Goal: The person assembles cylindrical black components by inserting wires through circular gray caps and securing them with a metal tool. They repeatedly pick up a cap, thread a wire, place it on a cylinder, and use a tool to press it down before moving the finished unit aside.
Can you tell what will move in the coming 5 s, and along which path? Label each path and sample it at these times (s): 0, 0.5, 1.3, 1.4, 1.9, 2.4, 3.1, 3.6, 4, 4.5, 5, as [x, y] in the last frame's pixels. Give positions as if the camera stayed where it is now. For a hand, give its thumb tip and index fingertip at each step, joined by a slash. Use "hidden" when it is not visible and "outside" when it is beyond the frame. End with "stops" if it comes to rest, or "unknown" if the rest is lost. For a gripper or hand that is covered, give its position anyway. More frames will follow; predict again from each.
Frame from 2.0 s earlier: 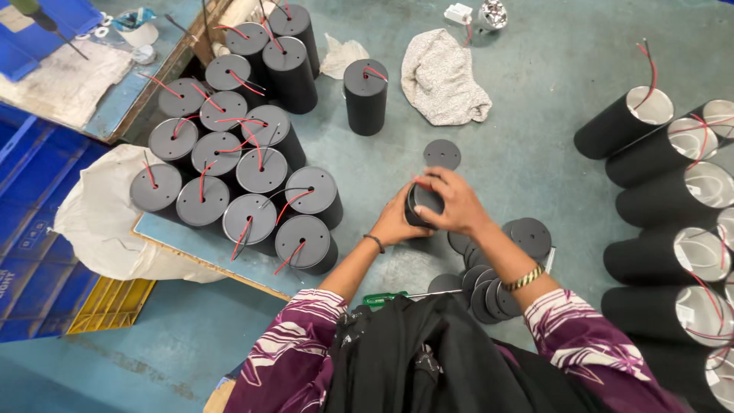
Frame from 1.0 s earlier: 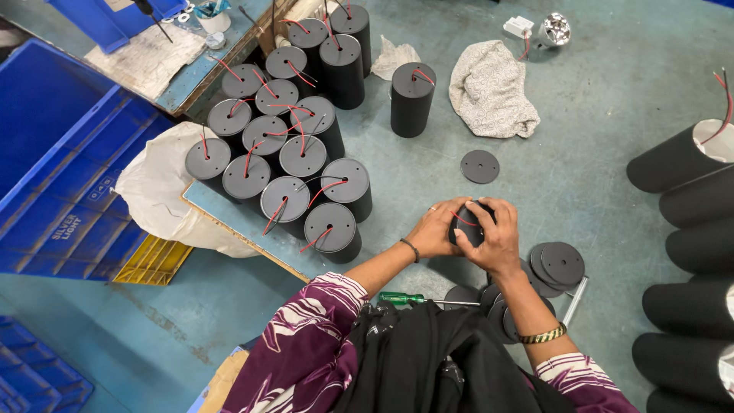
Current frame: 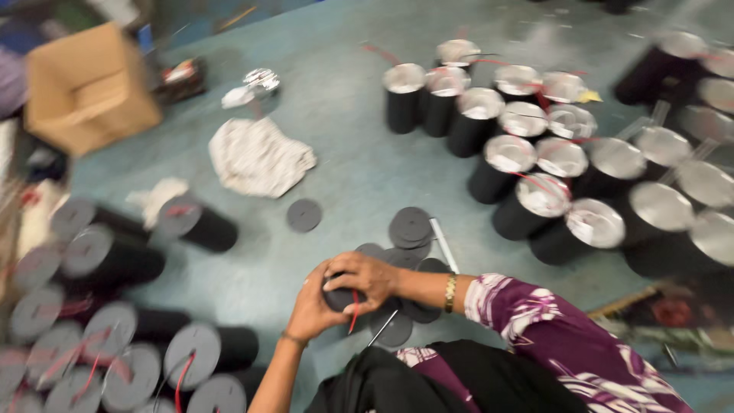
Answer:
black cylinder with gray cap and wires: [342, 293] [336, 293] [327, 299] [331, 304] [330, 317] [325, 298] [337, 298] [353, 305] [366, 301] [346, 282] [335, 286]
left hand: [351, 312]/[332, 260] [345, 311]/[322, 259] [349, 308]/[303, 281] [356, 318]/[303, 293] [335, 328]/[309, 285] [336, 310]/[311, 267] [380, 326]/[330, 303] [392, 308]/[343, 283] [381, 324]/[352, 268] [349, 303]/[338, 248] [362, 293]/[324, 257]
right hand: [345, 314]/[325, 285] [341, 313]/[321, 285] [322, 314]/[308, 284] [325, 317]/[309, 287] [329, 337]/[308, 315] [319, 317]/[301, 288] [345, 283]/[337, 262] [367, 292]/[353, 271] [371, 291]/[356, 270] [364, 297]/[338, 285] [350, 286]/[331, 265]

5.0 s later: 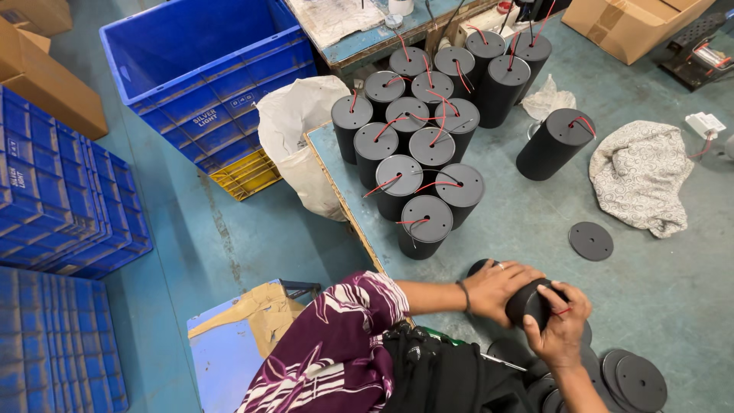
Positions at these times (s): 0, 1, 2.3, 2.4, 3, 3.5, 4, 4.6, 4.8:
black cylinder with gray cap and wires: [513, 295] [512, 307] [512, 305] [506, 292] [493, 314] [518, 313] [518, 315] [493, 320] [483, 329]
flat metal bar tool: outside outside outside outside outside [576, 314] [555, 315] [533, 354] [508, 380]
left hand: [509, 325]/[542, 275] [487, 324]/[550, 306] [498, 317]/[525, 276] [488, 313]/[519, 261] [464, 328]/[513, 298] [489, 332]/[545, 302] [494, 336]/[547, 298] [475, 355]/[529, 320] [467, 369]/[518, 341]
right hand: [523, 315]/[542, 288] [500, 338]/[519, 312] [511, 300]/[539, 301] [504, 320]/[536, 319] outside [552, 333]/[567, 317] [533, 340]/[553, 321] [532, 351]/[565, 342] [522, 373]/[562, 376]

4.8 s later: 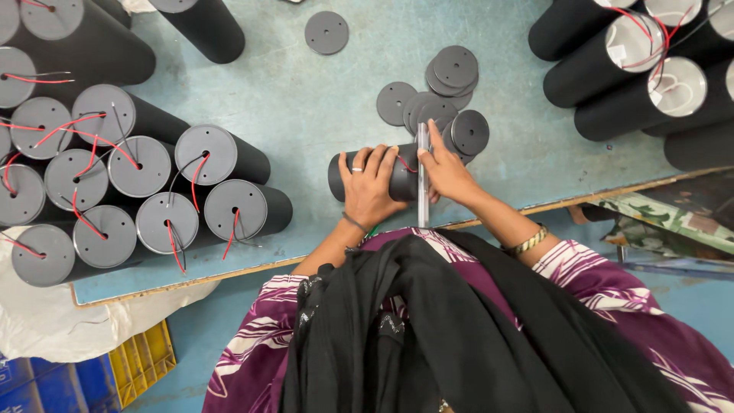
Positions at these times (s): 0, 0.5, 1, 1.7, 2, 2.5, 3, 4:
black cylinder with gray cap and wires: [376, 174] [375, 164] [367, 154] [373, 168] [377, 158] [254, 75] [189, 78] [189, 78]
flat metal bar tool: [423, 174] [416, 175] [380, 163] [392, 139] [396, 133] [515, 56] [540, 108] [537, 107]
left hand: [405, 201]/[395, 149] [401, 198]/[393, 134] [392, 181]/[360, 123] [407, 178]/[371, 140] [406, 172]/[373, 125] [283, 67]/[200, 62] [272, 31]/[210, 53] outside
right hand: [422, 155]/[435, 121] [413, 142]/[422, 129] [385, 162]/[390, 131] [398, 144]/[415, 137] [407, 144]/[410, 127] [522, 67]/[517, 67] [510, 104]/[509, 91] [477, 116]/[482, 103]

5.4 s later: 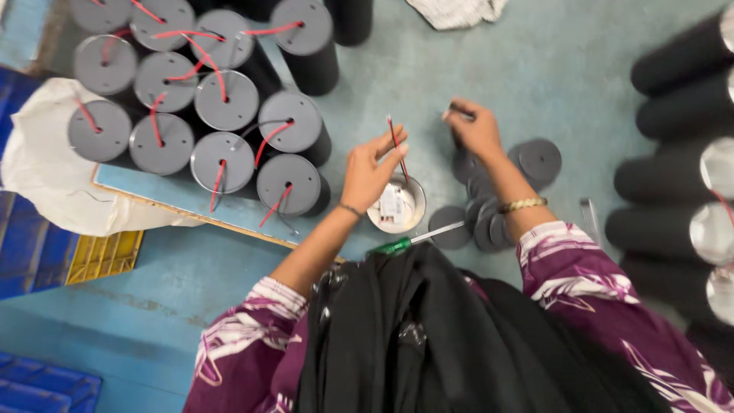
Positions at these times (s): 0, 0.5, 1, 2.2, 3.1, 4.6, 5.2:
black cylinder with wires: [396, 204] [389, 205] [391, 203] [346, 192] [402, 192] [417, 175] [416, 166]
round gray cap: [461, 118] [469, 153] [446, 182] [355, 194] [406, 193] [422, 176] [431, 168]
left hand: [403, 148]/[399, 126] [433, 186]/[434, 202] [428, 189]/[428, 203] [338, 203]/[338, 174] [404, 212]/[414, 159] [417, 200]/[437, 139] [435, 190]/[436, 129]
right hand: [437, 112]/[446, 91] [512, 146]/[491, 109] [476, 179]/[447, 149] [334, 212]/[334, 169] [391, 211]/[402, 183] [405, 193]/[410, 165] [420, 181]/[428, 154]

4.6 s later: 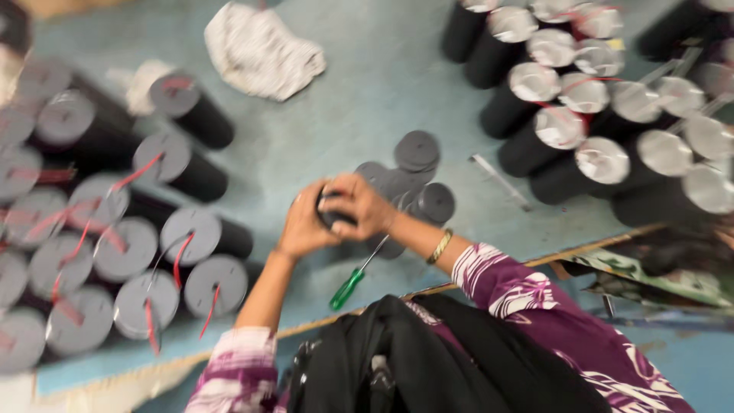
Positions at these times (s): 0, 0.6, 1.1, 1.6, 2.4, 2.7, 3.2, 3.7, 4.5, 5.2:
black cylinder with wires: [335, 210] [329, 205] [318, 200] [331, 190] [333, 185] [331, 192] [343, 204] [344, 196] [339, 175] [349, 237]
round gray cap: [334, 209] [339, 199] [320, 197] [338, 184] [343, 177] [348, 182] [368, 194] [369, 182] [359, 154] [359, 222]
flat metal bar tool: [501, 182] [501, 182] [495, 179] [375, 139] [333, 164] [335, 165] [362, 167] [364, 160] [345, 131] [330, 201]
left hand: [346, 230]/[330, 174] [356, 214]/[325, 167] [336, 228]/[302, 177] [348, 217]/[323, 156] [354, 211]/[327, 151] [359, 214]/[332, 156] [377, 221]/[352, 172] [375, 212]/[351, 165] [367, 190]/[332, 138] [376, 248]/[337, 208]
right hand: [329, 229]/[318, 206] [337, 213]/[329, 190] [475, 176]/[493, 151] [386, 153]/[378, 141] [351, 177]/[342, 157] [350, 178]/[349, 148] [368, 182]/[364, 146] [368, 173]/[370, 152] [357, 138]/[351, 124] [357, 202]/[342, 192]

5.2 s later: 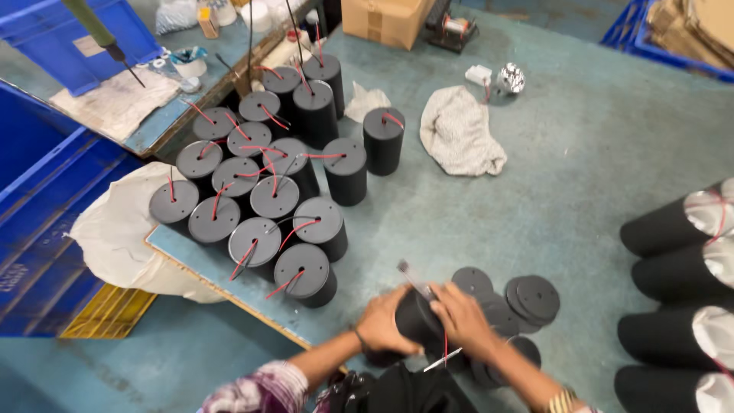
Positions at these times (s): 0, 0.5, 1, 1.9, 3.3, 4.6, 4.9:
black cylinder with wires: [408, 324] [411, 298] [412, 296] [406, 297] [407, 292] [372, 193] [372, 193]
round gray cap: [427, 319] [428, 300] [431, 304] [420, 304] [420, 298] [370, 183] [370, 183]
flat metal bar tool: [417, 282] [433, 287] [446, 307] [427, 309] [423, 293] outside outside
left hand: [423, 355]/[417, 290] [415, 332]/[425, 273] [417, 329]/[430, 275] [417, 320]/[422, 269] [408, 321]/[420, 264] [411, 338]/[394, 266] [417, 382]/[438, 352]
right hand: [438, 301]/[433, 282] [439, 305]/[441, 279] [449, 290]/[467, 276] [430, 294]/[450, 285] [421, 303]/[436, 287] [644, 407]/[690, 407] [651, 410]/outside

